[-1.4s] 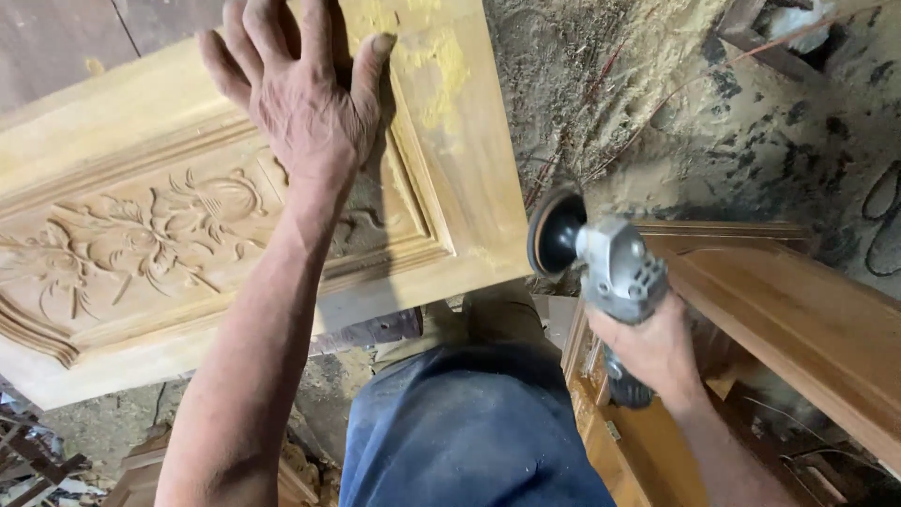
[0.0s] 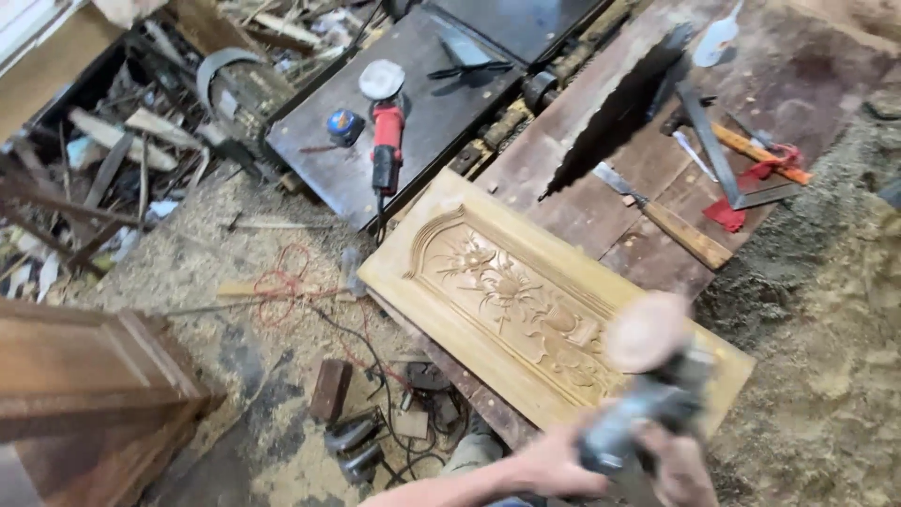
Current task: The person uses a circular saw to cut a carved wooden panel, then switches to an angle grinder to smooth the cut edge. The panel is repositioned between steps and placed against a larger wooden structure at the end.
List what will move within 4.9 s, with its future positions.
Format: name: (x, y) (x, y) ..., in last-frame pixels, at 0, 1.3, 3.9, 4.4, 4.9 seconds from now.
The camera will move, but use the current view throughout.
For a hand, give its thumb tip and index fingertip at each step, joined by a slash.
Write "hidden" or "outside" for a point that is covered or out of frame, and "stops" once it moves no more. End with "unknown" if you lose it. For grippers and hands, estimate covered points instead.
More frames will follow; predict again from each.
carved wooden door panel: (542, 313) hidden outside outside outside
silver and black angle grinder: (645, 397) (476, 226) hidden hidden hidden
left hand: (611, 484)/(631, 409) (468, 286)/(432, 253) outside outside outside

